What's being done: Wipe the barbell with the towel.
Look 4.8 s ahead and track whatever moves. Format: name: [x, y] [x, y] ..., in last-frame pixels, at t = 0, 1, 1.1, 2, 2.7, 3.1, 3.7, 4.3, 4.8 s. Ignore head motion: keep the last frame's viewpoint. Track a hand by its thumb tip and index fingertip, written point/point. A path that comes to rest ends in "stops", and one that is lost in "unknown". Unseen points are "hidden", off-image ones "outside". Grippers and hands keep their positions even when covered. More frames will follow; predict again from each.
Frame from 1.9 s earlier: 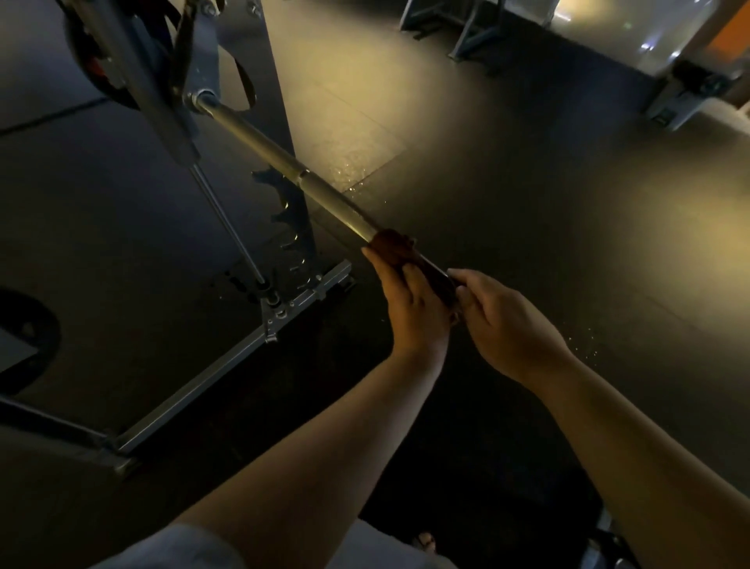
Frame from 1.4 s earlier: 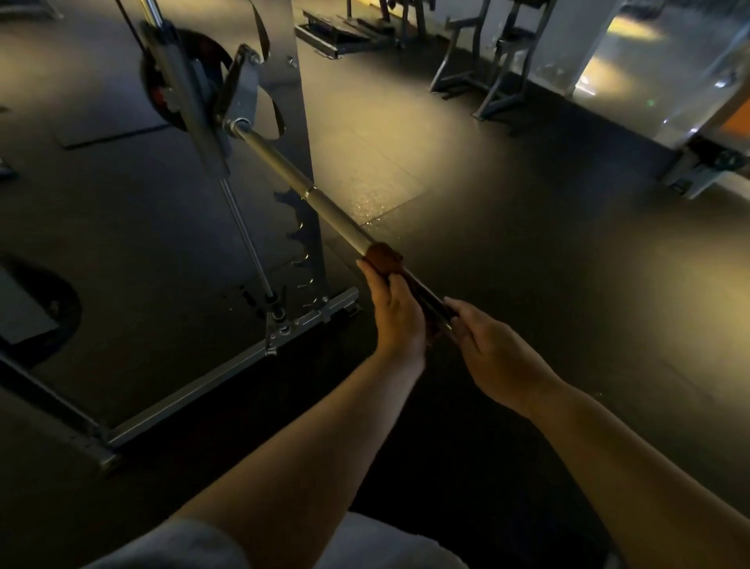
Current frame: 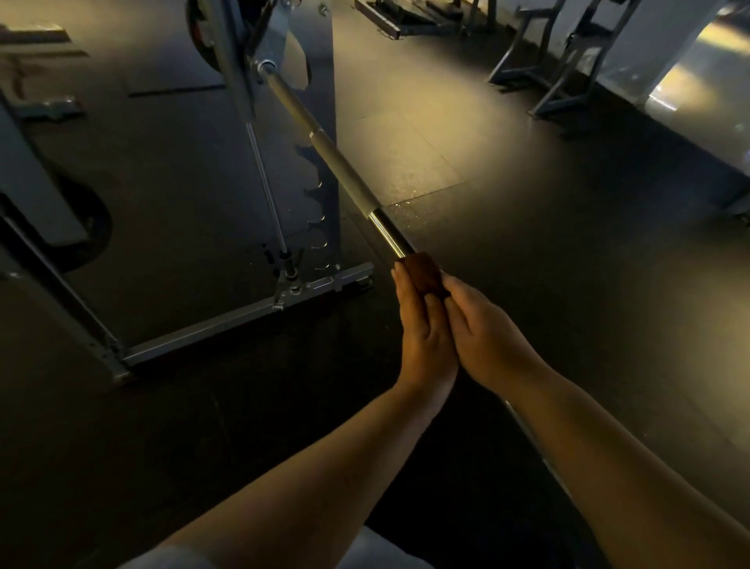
reddish-brown towel: [424, 277] [418, 269] [417, 268] [431, 283] [457, 318] [473, 341] [502, 377] [517, 396] [523, 406]
left hand: [433, 289]/[400, 256] [424, 281]/[393, 248] [424, 278]/[392, 245] [438, 295]/[403, 263] [462, 330]/[425, 292] [483, 357]/[446, 315] [509, 394]/[468, 349] [527, 416]/[485, 368] [531, 424]/[488, 378]
right hand: [445, 298]/[434, 267] [448, 298]/[436, 268] [448, 298]/[438, 269] [476, 338]/[464, 300] [496, 369]/[481, 324] [504, 374]/[487, 331] [533, 409]/[510, 362] [550, 428]/[525, 377] [565, 449]/[538, 397]

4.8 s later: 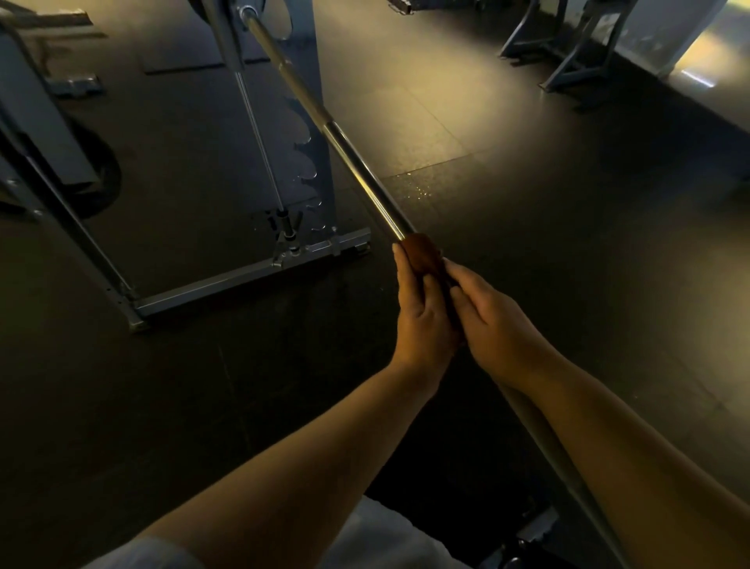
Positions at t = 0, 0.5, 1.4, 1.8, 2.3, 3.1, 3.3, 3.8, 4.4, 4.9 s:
reddish-brown towel: [427, 260] [422, 254] [411, 241] [447, 289] [448, 290] [451, 294] [451, 297] [466, 315] [490, 344] [509, 376]
left hand: [430, 273]/[400, 240] [433, 271]/[398, 233] [416, 250]/[383, 220] [457, 303]/[423, 261] [457, 303]/[421, 268] [459, 304]/[420, 268] [460, 310]/[419, 275] [477, 330]/[437, 290] [502, 363]/[457, 319] [521, 396]/[472, 348]
right hand: [455, 289]/[441, 256] [453, 289]/[441, 256] [452, 295]/[443, 259] [469, 308]/[452, 275] [480, 323]/[465, 288] [502, 351]/[485, 312] [510, 368]/[497, 324] [518, 374]/[502, 332] [538, 390]/[513, 349] [544, 401]/[516, 360]

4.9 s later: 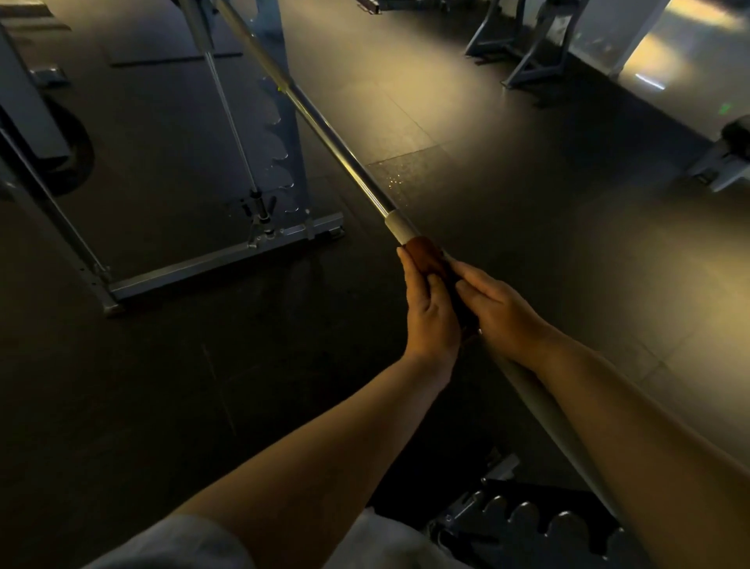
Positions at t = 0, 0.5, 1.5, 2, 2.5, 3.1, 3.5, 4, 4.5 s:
reddish-brown towel: [431, 260] [431, 261] [442, 279] [432, 264] [441, 280] [433, 274] [414, 209] [438, 253] [453, 294]
left hand: [440, 273]/[404, 243] [439, 271]/[401, 241] [452, 290]/[414, 260] [439, 273]/[403, 243] [453, 287]/[414, 253] [450, 286]/[446, 265] [416, 224]/[419, 191] [425, 254]/[455, 214] [450, 266]/[471, 276]
right hand: [459, 280]/[440, 254] [467, 291]/[445, 265] [470, 290]/[449, 266] [471, 293]/[448, 268] [466, 290]/[443, 263] [456, 294]/[459, 266] [456, 295]/[462, 269] [400, 274]/[449, 228] [454, 306]/[488, 298]

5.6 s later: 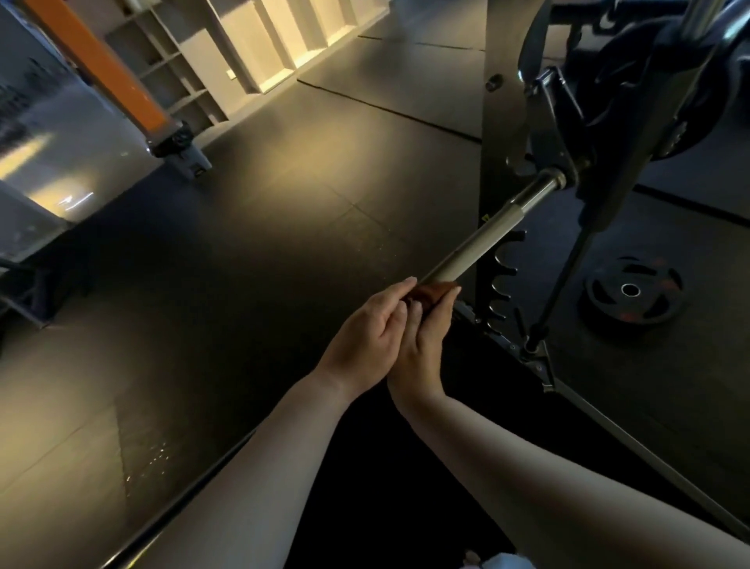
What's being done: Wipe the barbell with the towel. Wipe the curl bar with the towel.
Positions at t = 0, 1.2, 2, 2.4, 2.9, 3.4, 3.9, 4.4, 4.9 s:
reddish-brown towel: [431, 294] [497, 230] [483, 237] [368, 339] [320, 373] [262, 433] outside outside hidden
left hand: [406, 302]/[415, 277] [485, 240]/[492, 216] [444, 274]/[448, 246] [325, 372]/[338, 347] [203, 472]/[225, 435] [160, 513]/[184, 471] outside outside unknown
right hand: [410, 304]/[453, 280] [499, 228]/[510, 209] [497, 233]/[496, 224] [370, 339]/[375, 322] [320, 378]/[377, 359] [248, 434]/[293, 389] outside outside unknown

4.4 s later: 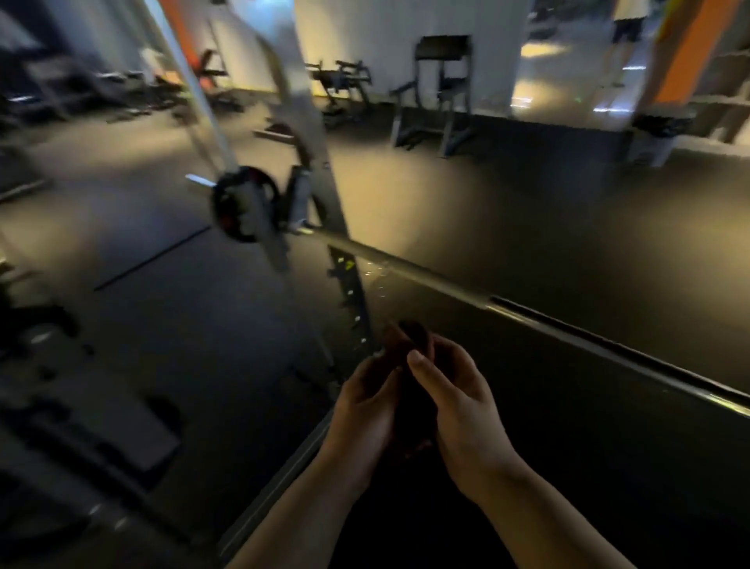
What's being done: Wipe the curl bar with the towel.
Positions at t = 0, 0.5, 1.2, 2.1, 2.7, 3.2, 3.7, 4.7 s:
reddish-brown towel: [410, 381] outside hidden outside outside outside outside outside
left hand: [410, 363]/[413, 354] outside unknown
right hand: [413, 359]/[411, 340] outside unknown

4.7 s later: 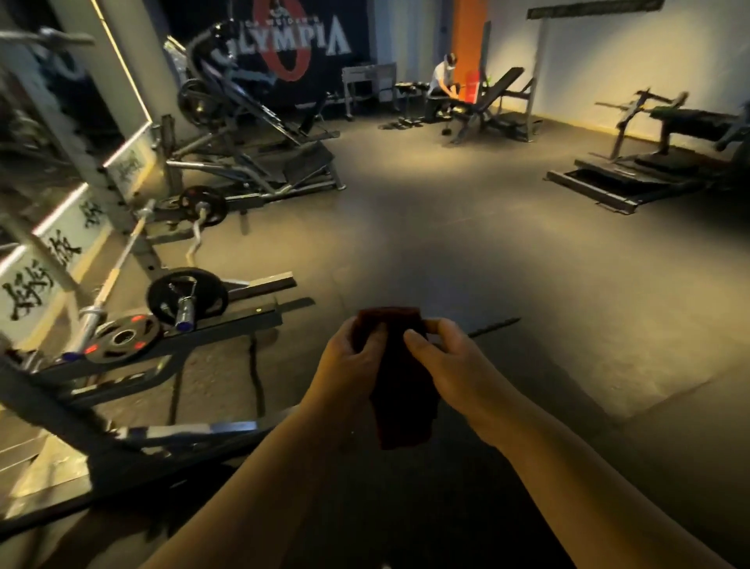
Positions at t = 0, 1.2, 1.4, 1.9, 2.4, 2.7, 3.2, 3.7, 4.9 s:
reddish-brown towel: [400, 375] [302, 206] [284, 196] [252, 191] [231, 207] [214, 223] [188, 242] [187, 256] [181, 257]
left hand: [385, 329]/[388, 322] [297, 195]/[285, 183] [281, 192]/[272, 185] [240, 184]/[238, 193] [217, 204]/[208, 213] [208, 224]/[192, 228] [186, 249]/[177, 250] [189, 264]/[184, 266] [180, 262]/[176, 271]
right hand: [407, 335]/[408, 326] [299, 200]/[288, 195] [285, 196]/[267, 185] [245, 180]/[247, 186] [226, 202]/[225, 204] [212, 219]/[206, 222] [189, 237]/[180, 241] [180, 253]/[186, 260] [179, 253]/[182, 259]

